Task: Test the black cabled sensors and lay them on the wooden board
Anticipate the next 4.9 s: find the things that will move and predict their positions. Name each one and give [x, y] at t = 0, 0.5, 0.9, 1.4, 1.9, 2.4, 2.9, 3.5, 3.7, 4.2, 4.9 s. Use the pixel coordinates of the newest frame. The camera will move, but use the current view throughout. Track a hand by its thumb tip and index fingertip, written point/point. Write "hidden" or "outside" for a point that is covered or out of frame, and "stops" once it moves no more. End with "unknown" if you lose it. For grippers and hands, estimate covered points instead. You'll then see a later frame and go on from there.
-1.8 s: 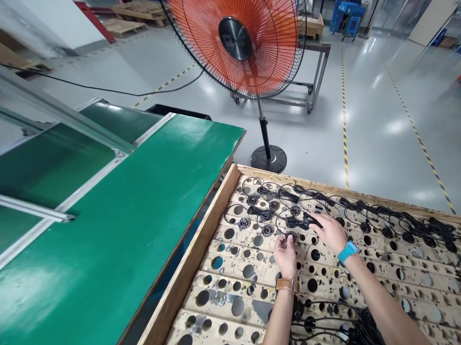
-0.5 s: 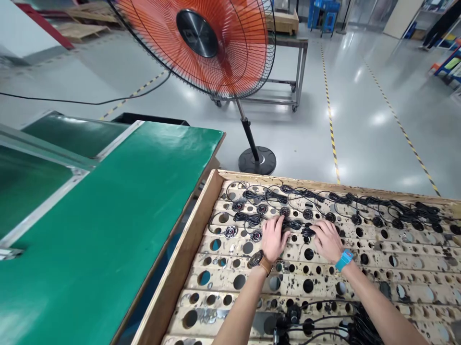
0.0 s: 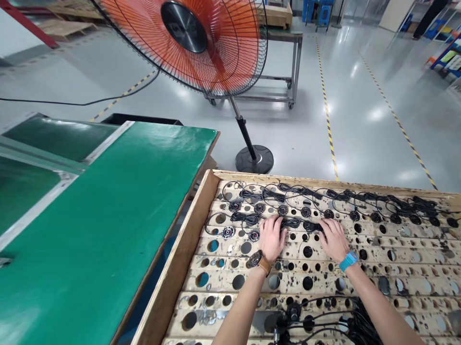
black cabled sensor: [285, 226] [286, 226] [281, 235] stops
black cabled sensor: hidden hidden hidden [316, 309] [335, 296] [329, 241] [324, 235] [312, 233] [309, 233] stops
left hand: [284, 229]/[283, 218] [284, 229]/[284, 218] [269, 282]/[272, 271] [294, 315]/[295, 302] [313, 311]/[312, 309] [311, 247]/[310, 250] [310, 243]/[311, 243] [308, 232]/[297, 240] [305, 231]/[298, 244] stops
right hand: [323, 232]/[317, 221] [329, 230]/[323, 221] [352, 273]/[345, 264] [362, 305]/[362, 290] [384, 305]/[383, 291] [372, 255]/[373, 239] [366, 234]/[366, 217] [323, 224]/[320, 215] [334, 220]/[325, 215] [341, 231]/[331, 220] [344, 231]/[336, 220]

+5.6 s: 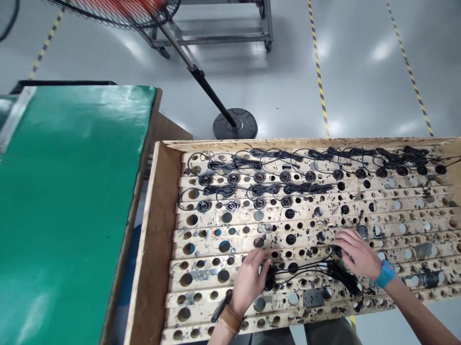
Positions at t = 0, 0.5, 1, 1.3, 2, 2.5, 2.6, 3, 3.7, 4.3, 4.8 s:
black cabled sensor: [295, 267] [298, 265] [314, 208] [319, 199] [315, 198] stops
left hand: [268, 258]/[271, 258] [270, 266]/[274, 268] [297, 212]/[293, 211] [309, 204]/[306, 208] [312, 203]/[314, 204] [316, 207]/[317, 204] [314, 206]/[316, 200] [312, 204]/[313, 196] stops
right hand: [343, 250]/[331, 243] [351, 254]/[337, 246] [370, 221]/[365, 208] [357, 207]/[351, 195] [331, 188]/[326, 183] [334, 186]/[327, 176] [336, 187]/[328, 176] [350, 192]/[338, 181] [355, 194]/[345, 186] [351, 191]/[348, 181] [346, 195]/[350, 180]

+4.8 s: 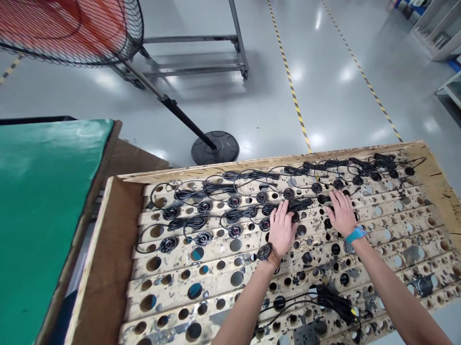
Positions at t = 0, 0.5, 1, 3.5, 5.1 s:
left hand: [295, 223]/[295, 216] [295, 224]/[296, 216] [287, 262]/[288, 251] outside unknown
right hand: [328, 208]/[330, 192] [326, 212]/[329, 195] [320, 243]/[323, 223] outside outside

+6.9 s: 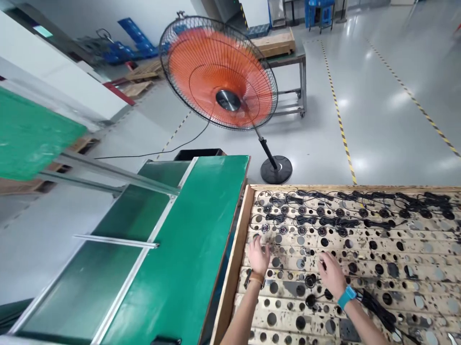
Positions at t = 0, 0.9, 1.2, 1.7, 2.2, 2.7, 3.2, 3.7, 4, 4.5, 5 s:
black cabled sensor: [265, 228] [262, 250] [262, 250] [262, 251] [262, 250] [255, 240] [261, 249] stops
black cabled sensor: [282, 230] [279, 232] [283, 231] [283, 245] [280, 251] stops
black cabled sensor: [301, 230] [301, 230] [301, 230] [301, 230] [301, 230] [301, 230] [303, 233] [303, 251] stops
black cabled sensor: [322, 231] [322, 231] [322, 231] [322, 231] [322, 231] [322, 231] [322, 231] [322, 231] [321, 231] [325, 248] [322, 253]
left hand: [267, 243]/[263, 236] [260, 255]/[265, 245] [259, 256]/[264, 244] [259, 255]/[263, 244] [263, 253]/[264, 242] [274, 222]/[277, 216] [284, 233]/[289, 227] [295, 255]/[304, 246] [300, 255]/[306, 249] stops
right hand: [319, 261]/[316, 256] [275, 231]/[274, 227] [279, 228]/[279, 221] [278, 245]/[281, 237] [277, 251]/[280, 241] [308, 224]/[304, 219] [299, 236]/[302, 228] [302, 253]/[302, 246] [318, 234]/[319, 227] [322, 248]/[324, 242] [320, 253]/[323, 247]

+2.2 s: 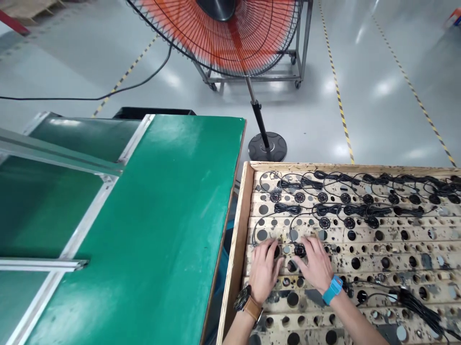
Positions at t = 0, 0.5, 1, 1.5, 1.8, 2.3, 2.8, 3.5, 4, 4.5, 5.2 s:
black cabled sensor: [274, 250] [263, 238] [273, 248] stops
black cabled sensor: [324, 223] [324, 223] [327, 224] [330, 248] [327, 245] [327, 247] [326, 248] [331, 250] [327, 246] [327, 246] [326, 234]
black cabled sensor: [349, 222] [349, 222] [349, 222] [349, 222] [349, 221] [356, 242] [352, 248] stops
black cabled sensor: [372, 221] [372, 221] [372, 221] [372, 221] [372, 221] [372, 221] [372, 221] [380, 233] [378, 241] [377, 243] [377, 248]
left hand: [279, 256]/[280, 240] [290, 212]/[293, 205] [308, 228]/[313, 218] [323, 254]/[334, 242] [329, 253]/[335, 245] [327, 253]/[334, 249] [326, 253]/[333, 247] [339, 254]/[339, 245] [377, 263]/[384, 250] [377, 269]/[382, 250] [346, 236]/[342, 221]
right hand: [298, 251]/[300, 237] [336, 214]/[328, 207] [324, 229]/[326, 219] [331, 251]/[329, 241] [349, 226]/[349, 216] [355, 243]/[356, 234] [352, 249]/[354, 241] [376, 232]/[380, 228] [391, 238]/[389, 228] [408, 227]/[395, 218] [366, 212]/[357, 207]

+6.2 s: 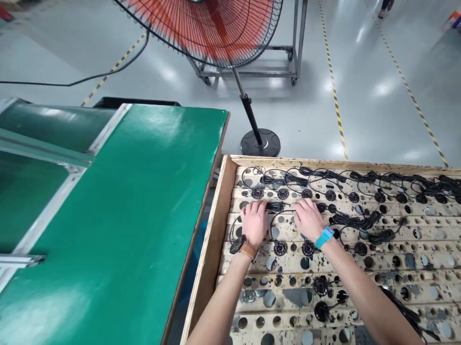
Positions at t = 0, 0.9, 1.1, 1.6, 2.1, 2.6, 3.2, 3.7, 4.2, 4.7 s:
black cabled sensor: [258, 225] [254, 242] [254, 242] [251, 248] [251, 247] [252, 224] [255, 220] stops
black cabled sensor: [280, 247] [281, 248] [280, 248] [280, 249] [278, 250] [278, 250] [280, 248] [280, 222] stops
left hand: [265, 211]/[268, 202] [261, 222]/[266, 213] [259, 219]/[264, 210] [254, 245]/[252, 232] [252, 253]/[252, 239] [254, 230]/[251, 217] [257, 229]/[255, 216] [272, 215]/[271, 207] [279, 229]/[284, 220] [282, 227]/[283, 216]
right hand: [296, 212]/[290, 206] [312, 212]/[305, 208] [312, 211]/[305, 206] [280, 248]/[281, 239] [269, 219]/[267, 208] [270, 210]/[261, 202] [277, 256]/[277, 242] [281, 228]/[280, 215] [291, 223]/[290, 208] [321, 208]/[316, 207]

